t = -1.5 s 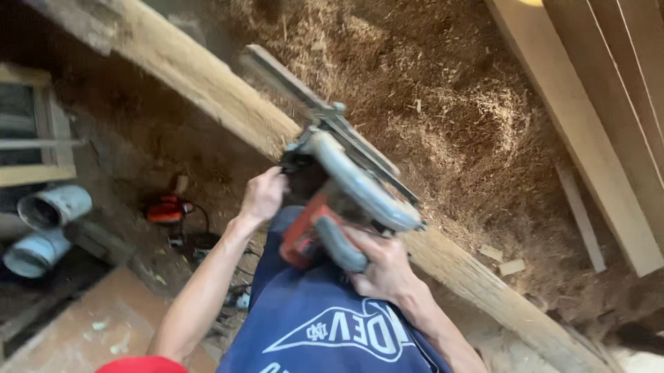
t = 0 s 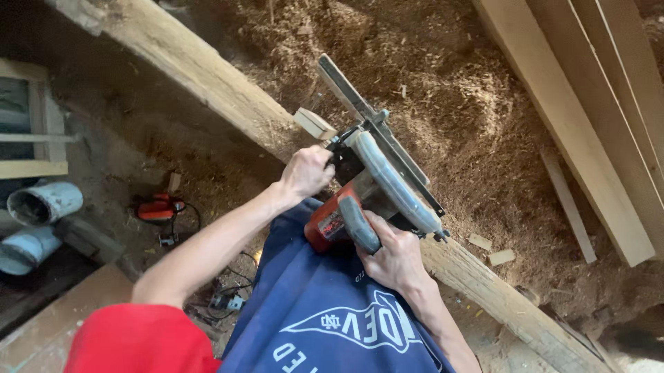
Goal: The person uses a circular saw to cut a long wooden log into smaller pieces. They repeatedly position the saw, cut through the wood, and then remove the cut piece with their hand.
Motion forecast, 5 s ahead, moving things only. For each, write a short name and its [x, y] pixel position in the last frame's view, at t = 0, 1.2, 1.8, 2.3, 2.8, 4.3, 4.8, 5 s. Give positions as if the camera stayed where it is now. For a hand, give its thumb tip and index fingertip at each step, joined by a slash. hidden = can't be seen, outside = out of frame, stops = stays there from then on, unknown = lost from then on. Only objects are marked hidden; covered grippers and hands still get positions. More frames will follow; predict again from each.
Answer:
red and grey circular saw with guide fence: [368, 186] [373, 190] [388, 196] [391, 201] [394, 201] [320, 184] stops
short pale wooden plank: [314, 124] [314, 124] [319, 132] [324, 141] [322, 133] [332, 126] stops
left hand: [331, 165]/[328, 160] [338, 161]/[323, 158] [317, 121]/[309, 132] [301, 156]/[308, 143] [296, 143]/[309, 132] [268, 157]/[271, 134] [268, 154]/[270, 135] [266, 153]/[260, 141]
right hand: [360, 244]/[361, 211] [362, 251]/[364, 214] [370, 250]/[376, 217] [372, 248]/[381, 218] [373, 249]/[381, 219] [308, 254]/[302, 218] [304, 251]/[299, 219] [303, 251]/[299, 221]

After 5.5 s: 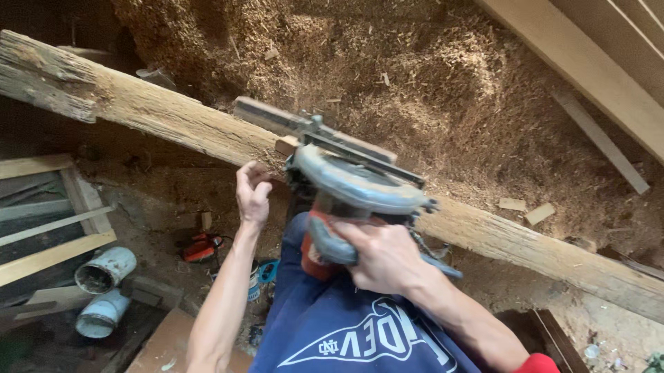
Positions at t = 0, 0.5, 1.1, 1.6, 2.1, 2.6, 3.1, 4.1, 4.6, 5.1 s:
red and grey circular saw with guide fence: [348, 192] [485, 175] [502, 164] [505, 169] [501, 170] [503, 166] [499, 159] [499, 151] [508, 133] [508, 133]
short pale wooden plank: [289, 145] [320, 141] [329, 144] [330, 145] [332, 142] [335, 148] [328, 145] [307, 148] [278, 150] [277, 155]
left hand: [269, 182]/[256, 160] [305, 154]/[311, 141] [348, 162]/[330, 142] [341, 153]/[328, 145] [349, 154]/[338, 153] [331, 151]/[322, 149] [332, 159]/[321, 150] [306, 166]/[291, 156] [283, 174]/[266, 165] [287, 179]/[267, 170]
right hand: [360, 263]/[334, 222] [464, 233]/[461, 195] [496, 218]/[479, 189] [488, 225]/[481, 190] [485, 226]/[477, 194] [489, 228]/[482, 194] [498, 216]/[495, 185] [504, 204]/[516, 182] [322, 130]/[311, 123] [330, 146]/[324, 140]

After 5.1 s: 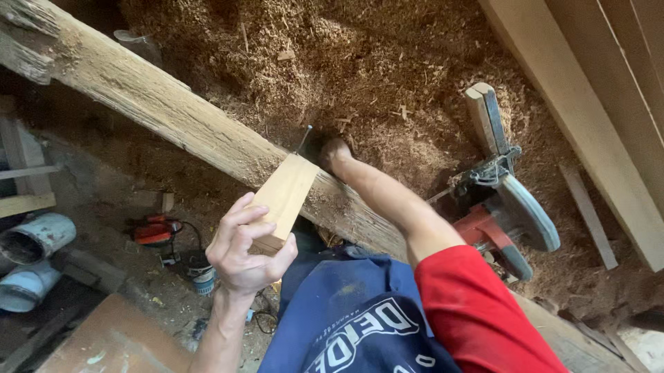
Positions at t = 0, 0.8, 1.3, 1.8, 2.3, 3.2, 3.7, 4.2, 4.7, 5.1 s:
short pale wooden plank: [281, 201] [328, 164] [335, 178] [316, 189] [291, 189] [308, 183] [349, 187] [329, 160] [320, 161] [321, 168]
left hand: [289, 235]/[270, 226] [338, 182]/[333, 177] [340, 179]/[337, 176] [322, 217]/[316, 211] [304, 218]/[296, 215] [321, 207]/[315, 204] [360, 219]/[357, 222] [329, 174]/[324, 173] [326, 172]/[323, 167] [322, 183]/[321, 154]
right hand: [324, 161]/[320, 152] [387, 177]/[393, 161] [403, 156]/[437, 140] [334, 158]/[323, 149] [324, 156]/[319, 149] [336, 170]/[336, 163] [345, 171]/[340, 156] [347, 168]/[345, 158] [368, 133]/[397, 117] [359, 141]/[365, 117]

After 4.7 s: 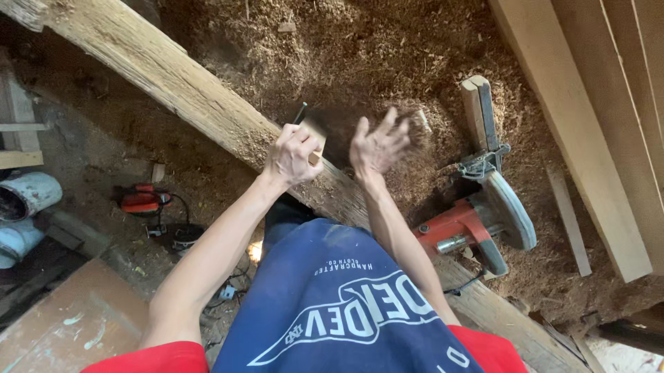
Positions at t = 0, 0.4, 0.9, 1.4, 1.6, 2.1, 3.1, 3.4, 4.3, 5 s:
red and grey circular saw with guide fence: [486, 205] [486, 205] [485, 199] [504, 231] [480, 247] [341, 212] [319, 197] [316, 193] [310, 187] [307, 187]
left hand: [317, 153]/[315, 148] [312, 164]/[313, 132] [285, 187]/[284, 175] [287, 191]/[286, 176] [283, 183]/[279, 169] [292, 173]/[282, 146] [267, 157]/[253, 134] [264, 155]/[250, 131] [265, 149]/[255, 131] [266, 148]/[257, 132]
right hand: [364, 119]/[395, 106] [354, 127]/[362, 102] [469, 245]/[496, 230] [474, 280]/[490, 267] [443, 304]/[463, 274] [330, 294]/[332, 254] [305, 274]/[306, 241] [300, 266]/[302, 242] [276, 257]/[280, 234] [263, 257]/[269, 235]

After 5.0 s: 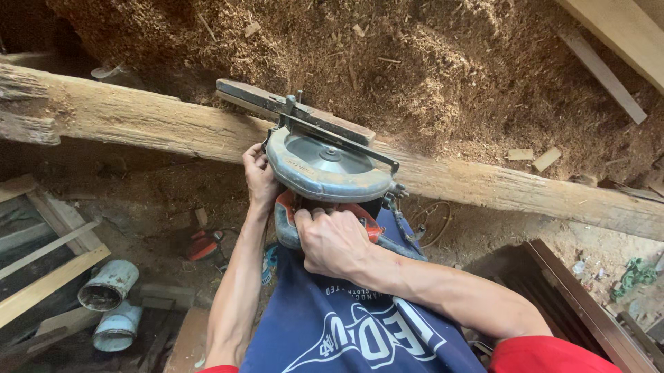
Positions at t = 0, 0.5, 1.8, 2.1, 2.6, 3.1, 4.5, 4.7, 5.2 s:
red and grey circular saw with guide fence: [326, 171] [324, 170] [323, 168] [325, 168] [324, 166] [305, 160] [345, 174] [344, 171] [339, 171]
left hand: [276, 155]/[262, 145] [276, 152]/[261, 144] [274, 152]/[260, 147] [275, 152]/[261, 147] [273, 149]/[255, 146] [244, 152]/[222, 149] [282, 160]/[266, 162] [281, 159]/[266, 161] [278, 156]/[263, 158]
right hand: [316, 246]/[312, 225] [312, 242]/[309, 225] [309, 243]/[307, 224] [314, 242]/[310, 223] [320, 240]/[315, 222] [322, 235]/[302, 208] [361, 247]/[354, 225] [359, 245]/[349, 221] [349, 243]/[340, 221]

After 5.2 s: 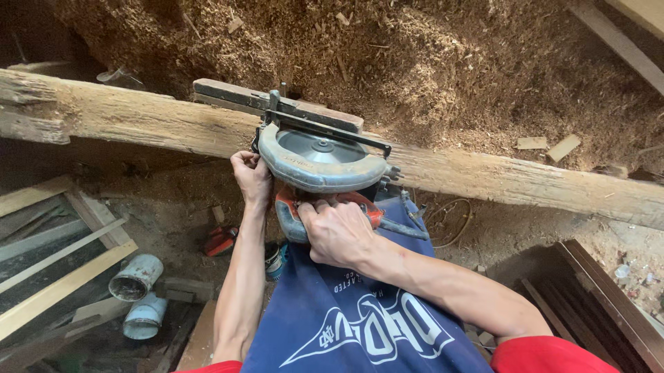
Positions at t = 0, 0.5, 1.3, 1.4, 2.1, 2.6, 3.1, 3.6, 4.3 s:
red and grey circular saw with guide fence: [320, 164] [318, 162] [317, 160] [317, 159] [314, 159] [316, 160] [310, 156] [286, 161] [524, 167]
short pale wooden plank: [313, 110] [313, 110] [313, 110] [313, 110] [313, 110] [313, 110] [313, 110] [313, 110] [302, 126]
left hand: [266, 151]/[252, 153] [265, 149]/[253, 152] [269, 151]/[259, 151] [269, 152]/[259, 152] [267, 150]/[257, 153] [269, 150]/[260, 154] [265, 150]/[256, 156] [233, 163]/[216, 164] [306, 124]/[300, 117]
right hand: [320, 236]/[311, 214] [310, 235]/[301, 210] [302, 234]/[294, 209] [299, 235]/[291, 210] [299, 234]/[291, 208] [301, 234]/[294, 210] [304, 228]/[296, 208] [302, 235]/[268, 204] [509, 214]/[524, 182]

